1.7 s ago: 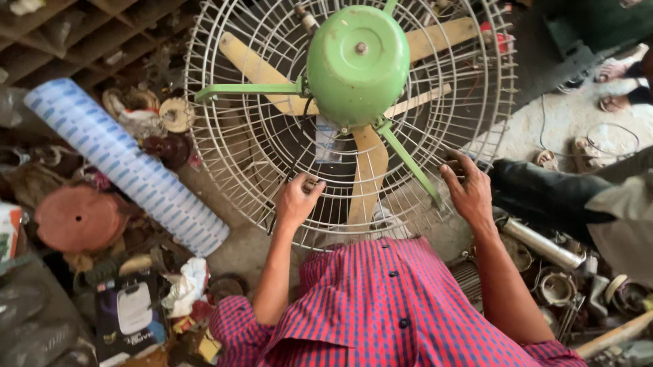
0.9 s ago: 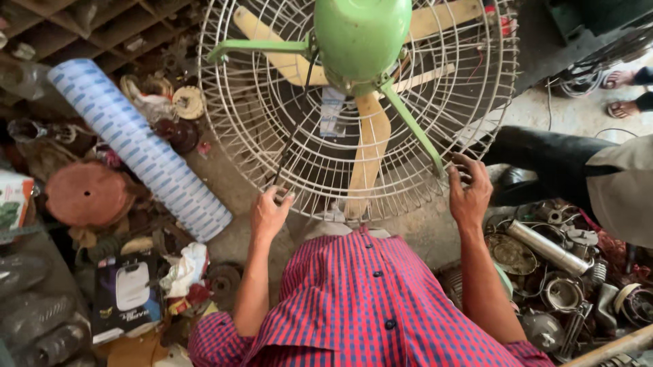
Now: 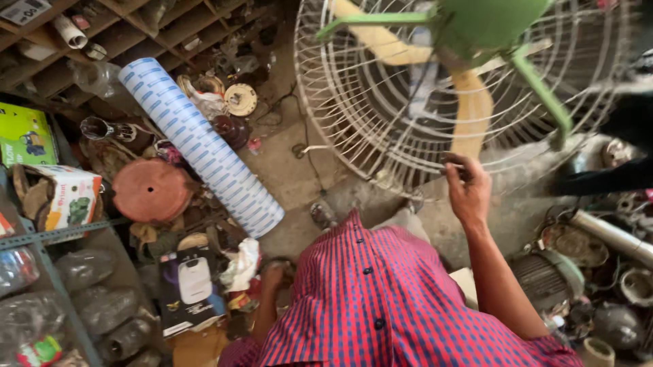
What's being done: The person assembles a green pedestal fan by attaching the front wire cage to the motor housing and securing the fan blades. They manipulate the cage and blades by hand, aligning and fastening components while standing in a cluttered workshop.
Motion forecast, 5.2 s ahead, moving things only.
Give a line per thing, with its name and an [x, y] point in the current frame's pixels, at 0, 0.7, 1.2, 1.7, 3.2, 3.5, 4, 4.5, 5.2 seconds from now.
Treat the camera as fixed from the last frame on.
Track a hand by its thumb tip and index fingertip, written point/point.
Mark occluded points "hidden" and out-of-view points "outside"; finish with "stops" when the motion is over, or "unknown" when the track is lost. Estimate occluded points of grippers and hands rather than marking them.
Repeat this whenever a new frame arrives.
left hand: [290, 257]/[290, 264] [265, 177]/[267, 181] [243, 116]/[242, 123] [239, 31]/[236, 31] outside outside outside outside outside
right hand: [448, 164]/[447, 155] [330, 119]/[329, 111] [377, 71]/[381, 62] [336, 1]/outside outside outside outside stops

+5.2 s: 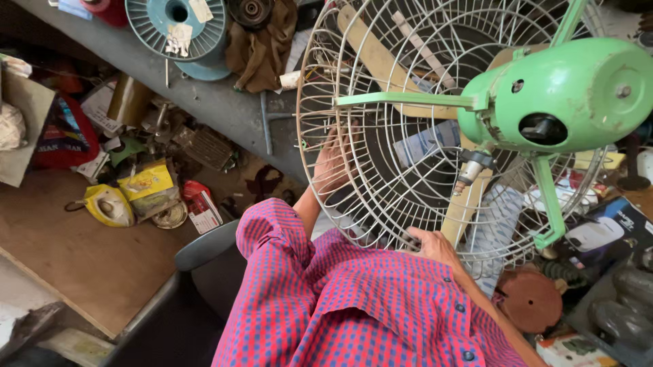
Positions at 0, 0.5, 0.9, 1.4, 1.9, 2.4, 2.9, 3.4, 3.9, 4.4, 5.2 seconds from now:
left hand: [361, 164]/[358, 134] [336, 141]/[331, 110] [329, 142]/[320, 110] [314, 155]/[309, 125] [299, 140]/[308, 124] [297, 136]/[307, 128] [294, 127]/[299, 117] [305, 126]/[298, 106] [298, 114]/[298, 98] [274, 113]/[268, 98] [382, 207]/[380, 190]
right hand: [398, 253]/[409, 240] [400, 250]/[407, 228] [394, 250]/[405, 230] [386, 239]/[403, 231] [389, 239]/[404, 231] [388, 238]/[402, 234] [389, 238]/[398, 237] [386, 242]/[399, 237] [386, 241]/[399, 235] [386, 239]/[400, 230] [399, 208]/[397, 200]

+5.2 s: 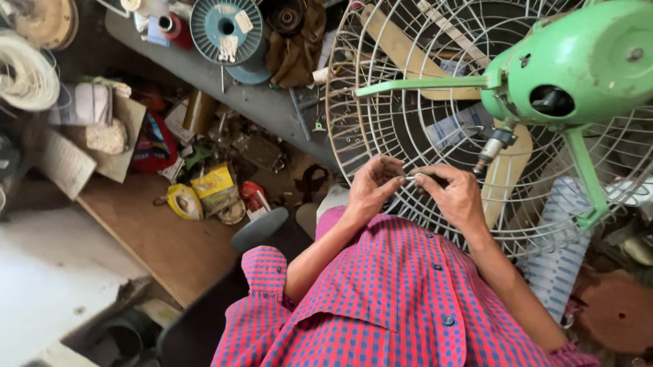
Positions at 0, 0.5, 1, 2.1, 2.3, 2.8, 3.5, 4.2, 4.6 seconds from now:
small metal bolt: [407, 178] [459, 207] [489, 212] [482, 205] [480, 203] [489, 217] [586, 272] outside outside
left hand: [404, 179]/[402, 163] [454, 208]/[452, 187] [482, 215]/[482, 196] [480, 213]/[481, 194] [479, 213]/[479, 194] [488, 227]/[490, 206] [583, 275]/[591, 249] outside outside
right hand: [417, 176]/[417, 171] [469, 212]/[467, 205] [501, 216]/[495, 208] [500, 215]/[491, 205] [492, 210]/[486, 202] [495, 228]/[488, 216] [601, 284]/[598, 268] outside outside

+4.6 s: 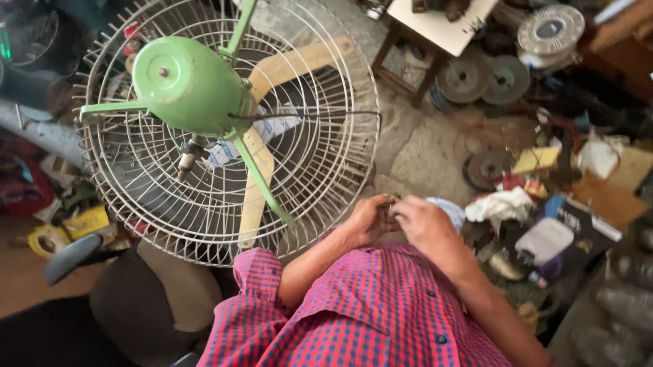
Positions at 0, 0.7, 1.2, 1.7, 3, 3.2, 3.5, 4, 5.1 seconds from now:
small metal bolt: [355, 180] [344, 65] [312, 37] hidden hidden hidden hidden hidden hidden
left hand: [391, 199]/[400, 202] [339, 73]/[347, 62] [303, 78]/[309, 66] [255, 58]/[262, 57] [259, 72]/[257, 76] [255, 86]/[253, 81] [244, 97]/[238, 86] [234, 90]/[225, 83] [238, 81]/[225, 70]
right hand: [399, 216]/[395, 213] [357, 68]/[348, 52] [327, 33]/[313, 30] [231, 10]/[229, 15] [240, 64]/[234, 68] [236, 64]/[232, 73] [230, 63]/[227, 68] [221, 46]/[222, 56] [239, 62]/[247, 70]

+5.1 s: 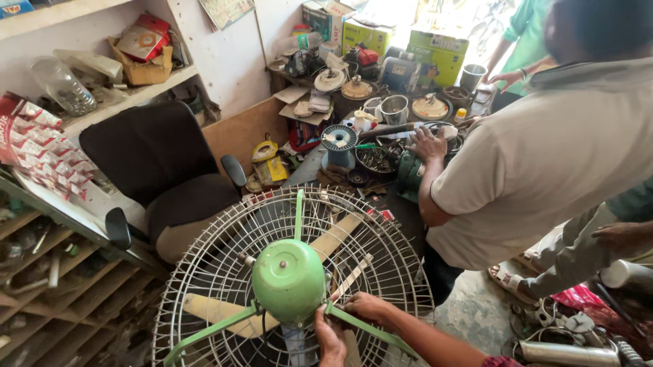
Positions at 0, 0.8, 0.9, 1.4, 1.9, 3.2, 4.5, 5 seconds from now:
left hand: [321, 306]/[335, 294] [322, 307]/[335, 298] [322, 306]/[336, 296] [320, 307]/[334, 294] [321, 304]/[335, 289] [318, 306]/[335, 290] [332, 313]/[329, 297] [335, 312]/[332, 301]
right hand: [344, 307]/[342, 313] [351, 299]/[348, 297] [352, 302]/[352, 297] [394, 245]/[397, 240] [497, 164]/[486, 170] [350, 317]/[341, 308] [328, 297]/[329, 291] [323, 297]/[328, 291]

